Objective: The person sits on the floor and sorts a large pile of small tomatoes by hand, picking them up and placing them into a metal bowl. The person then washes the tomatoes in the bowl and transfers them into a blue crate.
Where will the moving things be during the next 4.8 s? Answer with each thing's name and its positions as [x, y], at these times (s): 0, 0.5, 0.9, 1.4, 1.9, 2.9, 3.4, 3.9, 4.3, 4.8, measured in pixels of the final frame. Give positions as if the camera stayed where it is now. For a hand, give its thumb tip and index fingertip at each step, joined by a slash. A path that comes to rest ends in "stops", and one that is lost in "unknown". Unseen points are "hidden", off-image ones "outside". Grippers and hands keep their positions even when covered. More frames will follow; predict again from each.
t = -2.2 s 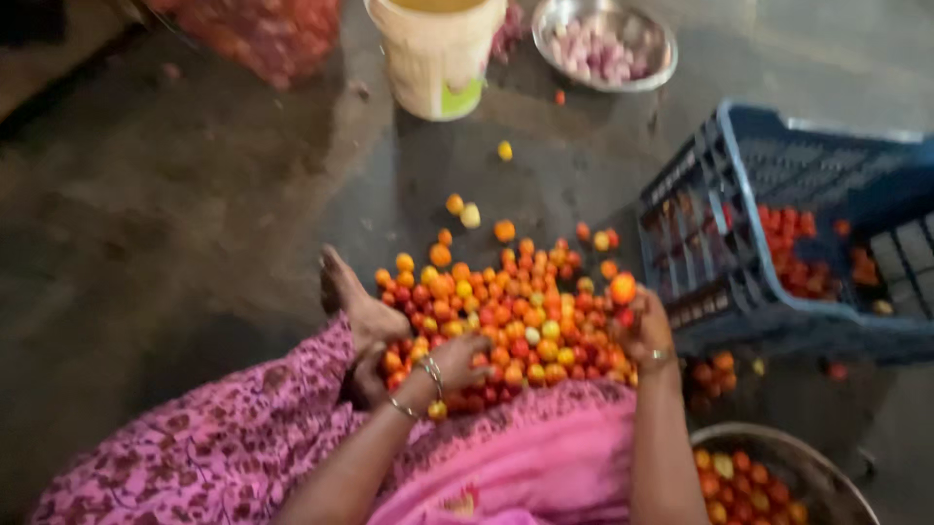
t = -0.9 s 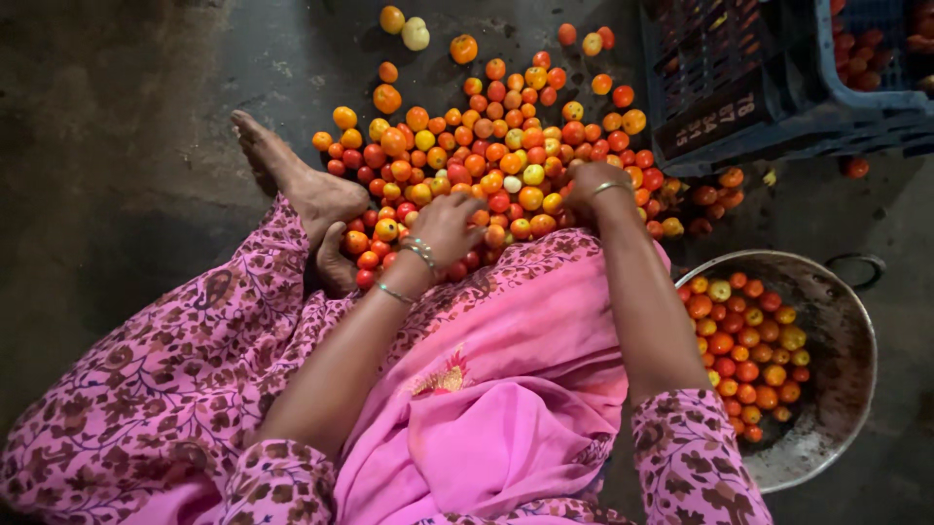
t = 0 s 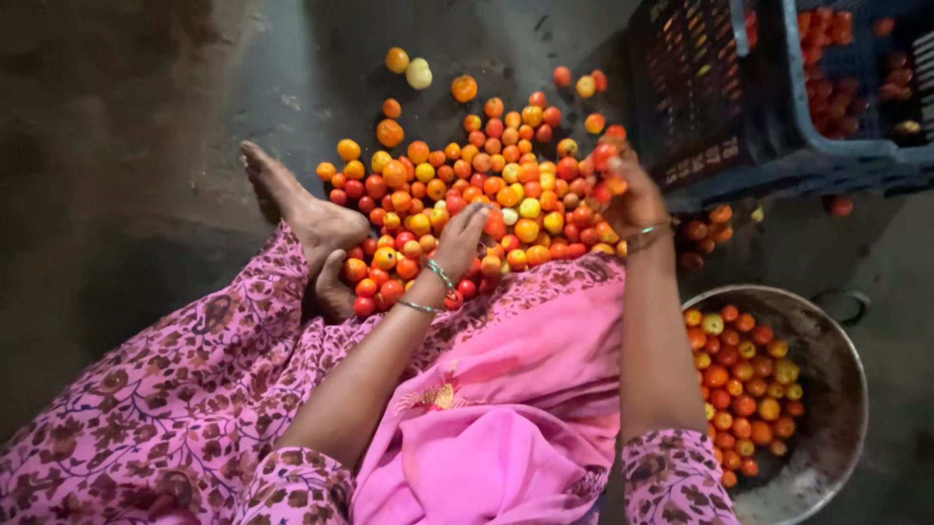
handful of red, orange and yellow tomatoes: [607, 165] hidden hidden hidden hidden [495, 216] [485, 221] [506, 236] [631, 310] hidden
left hand: [489, 207]/[498, 205] [496, 218]/[493, 217] [496, 214]/[492, 210] [493, 212]/[488, 207] [489, 211]/[486, 205] [500, 200]/[499, 201] [490, 198]/[490, 204] [522, 265]/[517, 224] [564, 350]/[580, 297] [600, 460]/[626, 444]
right hand: [604, 161]/[598, 139] [548, 218]/[538, 203] [534, 216]/[524, 199] [532, 195]/[539, 186] [543, 219]/[544, 201] [493, 228]/[494, 200] [478, 239]/[479, 199] [529, 224]/[494, 217] [657, 321]/[637, 288] [743, 403]/[763, 387]

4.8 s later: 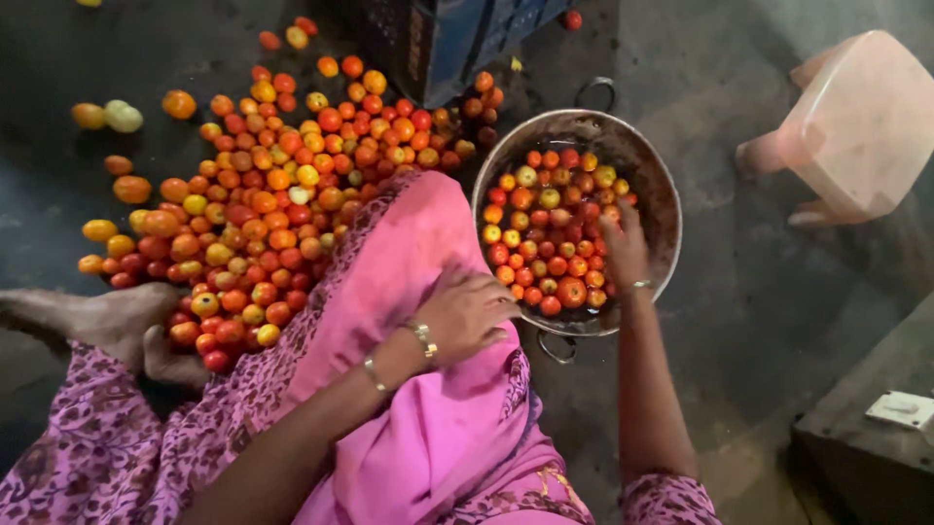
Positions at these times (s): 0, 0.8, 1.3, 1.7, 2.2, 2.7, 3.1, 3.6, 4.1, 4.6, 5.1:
left hand: [503, 338]/[514, 311] [507, 332]/[513, 307] [516, 346]/[525, 320] [519, 343]/[527, 326] [519, 331]/[528, 317] [506, 334]/[518, 308] [499, 334]/[505, 316] [503, 332]/[510, 311] [502, 330]/[509, 311] [497, 322]/[508, 306] [484, 319]/[497, 300]
right hand: [594, 221]/[604, 198] [523, 234]/[542, 198] [538, 224]/[557, 203] [565, 198]/[572, 204] [566, 210]/[560, 196] [544, 195]/[596, 163] [552, 200]/[580, 176] [564, 163]/[567, 173] [548, 178]/[554, 171] [540, 194]/[529, 185] [535, 205]/[537, 191]

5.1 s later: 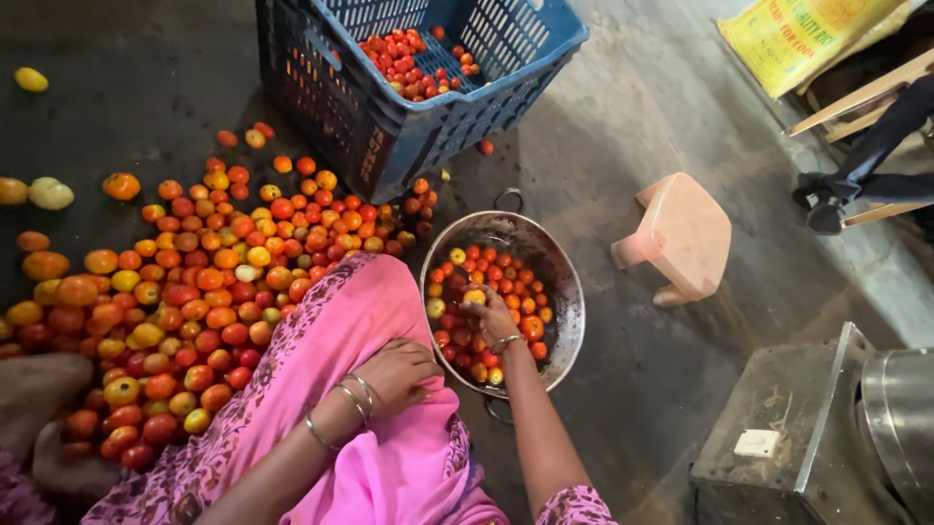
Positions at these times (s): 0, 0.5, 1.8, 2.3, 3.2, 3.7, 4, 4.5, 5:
left hand: [426, 397]/[438, 378] [414, 395]/[428, 374] [406, 391]/[420, 368] [407, 391]/[418, 369] [405, 398]/[419, 377] stops
right hand: [465, 293]/[465, 281] [478, 290]/[464, 304] [443, 294]/[462, 287] [453, 290]/[454, 283] [502, 286]/[503, 277] [474, 311]/[497, 306] [471, 307]/[479, 308] [500, 294]/[491, 307] [454, 327]/[460, 301]

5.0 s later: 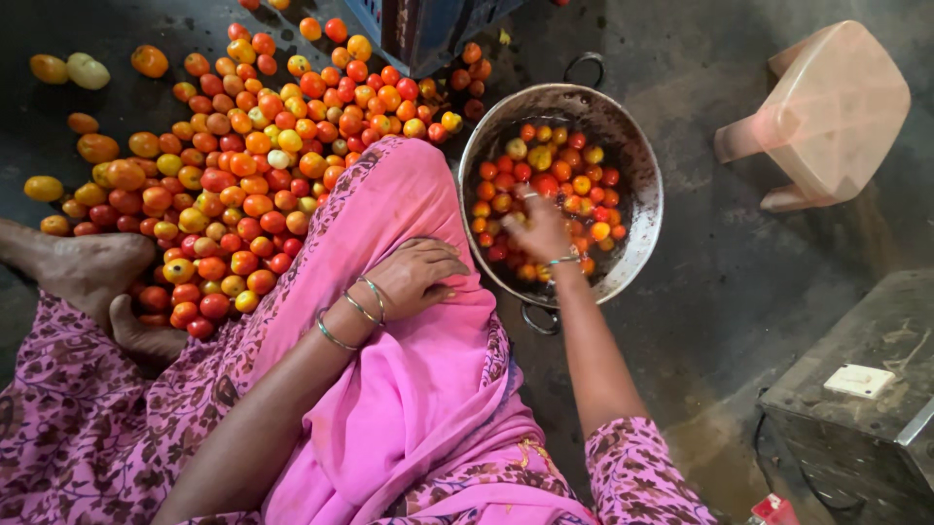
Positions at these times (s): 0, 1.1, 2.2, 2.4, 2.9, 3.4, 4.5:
right hand: [511, 221]/[520, 192] [509, 194]/[507, 172] [496, 184]/[543, 144] [486, 187]/[527, 154] [511, 190]/[533, 162] [598, 159]/[618, 147] [536, 149]/[566, 130]

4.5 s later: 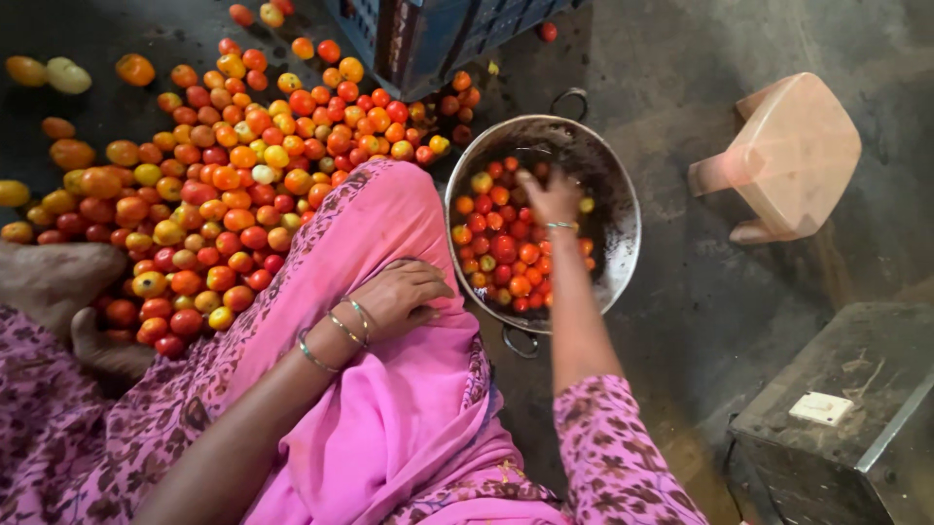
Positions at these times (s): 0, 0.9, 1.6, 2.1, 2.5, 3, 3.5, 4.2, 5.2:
left hand: [433, 319]/[449, 298] [437, 315]/[448, 293] [433, 312]/[446, 291] [432, 310]/[446, 290] [431, 310]/[446, 288] [433, 312]/[448, 289] [446, 293]/[460, 277] [446, 294]/[461, 279] [439, 314]/[453, 292]
right hand: [519, 175]/[549, 158] [486, 182]/[484, 175] [488, 194]/[495, 197] [457, 242]/[464, 222] [463, 214]/[472, 216] [473, 235]/[480, 223] [482, 265]/[469, 240] [483, 260]/[469, 228] [518, 241]/[517, 203]

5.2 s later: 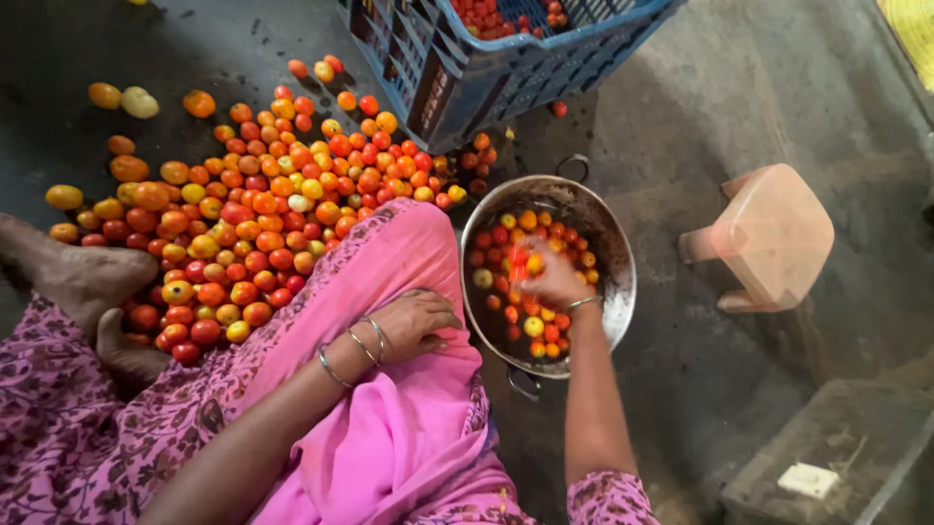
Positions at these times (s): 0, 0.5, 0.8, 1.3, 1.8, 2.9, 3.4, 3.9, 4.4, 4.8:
handful of wet red and orange tomatoes: [524, 264] [565, 103] hidden hidden hidden hidden hidden hidden hidden hidden
right hand: [522, 289]/[523, 254] [546, 126]/[560, 71] unknown

